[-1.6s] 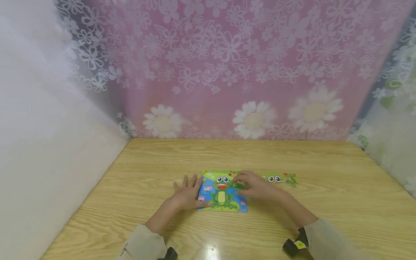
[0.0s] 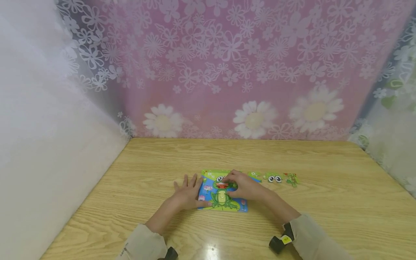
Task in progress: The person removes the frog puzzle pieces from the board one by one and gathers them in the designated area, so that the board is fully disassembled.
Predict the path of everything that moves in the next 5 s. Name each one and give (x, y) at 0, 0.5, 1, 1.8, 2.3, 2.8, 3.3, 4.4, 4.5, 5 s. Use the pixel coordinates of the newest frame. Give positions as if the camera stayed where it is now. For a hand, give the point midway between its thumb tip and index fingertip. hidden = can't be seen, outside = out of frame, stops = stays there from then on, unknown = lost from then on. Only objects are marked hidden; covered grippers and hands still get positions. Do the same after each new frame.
frog mouth puzzle piece: (222, 188) (225, 187) (245, 186) (273, 189) (278, 193) (278, 194) (279, 194) hidden hidden hidden
right hand: (227, 188) (233, 186) (251, 186) (279, 190) (284, 192) (284, 194) (284, 194) (241, 188) stops

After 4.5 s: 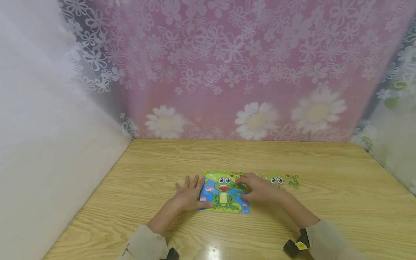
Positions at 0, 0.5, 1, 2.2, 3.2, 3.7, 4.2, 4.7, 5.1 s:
blue and green puzzle piece: (240, 189) (240, 189) (240, 189) (268, 186) (300, 193) (301, 196) stops
right hand: (241, 190) (240, 190) (240, 190) (272, 188) (305, 196) (306, 199) (305, 199) (304, 199) (303, 195)

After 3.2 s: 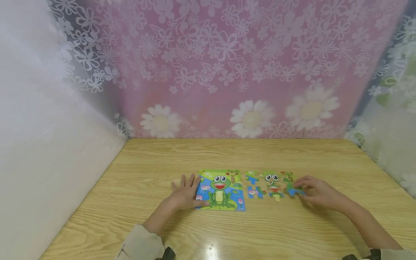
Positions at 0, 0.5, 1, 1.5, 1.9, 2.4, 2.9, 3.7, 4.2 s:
right hand: (299, 192) (300, 195) (299, 195) (299, 195) (297, 192) (270, 186) (233, 188) (211, 199) (211, 200)

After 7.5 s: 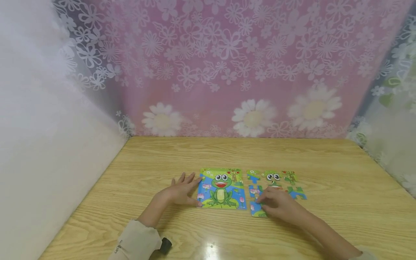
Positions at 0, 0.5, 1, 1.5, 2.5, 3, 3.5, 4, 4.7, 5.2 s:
right hand: (263, 205) (263, 206) (264, 207) (264, 207) (264, 205) (239, 198) (229, 197) (230, 196) (231, 195) (235, 194)

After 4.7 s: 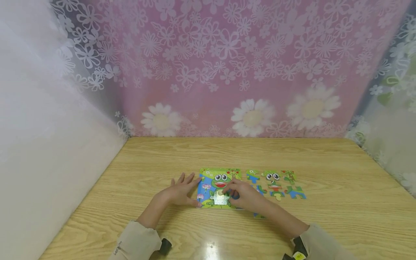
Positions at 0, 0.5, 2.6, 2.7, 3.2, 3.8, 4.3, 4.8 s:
frog belly puzzle piece: (220, 198) (224, 196) (283, 211) (283, 211) (283, 211) (281, 213) stops
right hand: (230, 195) (235, 194) (290, 210) (290, 210) (290, 210) (277, 203) (248, 197) (239, 198)

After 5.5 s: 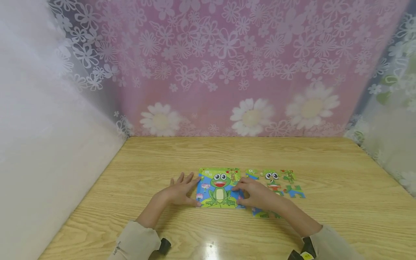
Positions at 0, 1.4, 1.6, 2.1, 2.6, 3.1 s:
blue corner puzzle piece with lotus bud: (237, 198) (258, 193) (272, 195) (296, 202) (303, 209) (303, 210)
right hand: (238, 197) (262, 194) (274, 197) (299, 205) (306, 211) (307, 213)

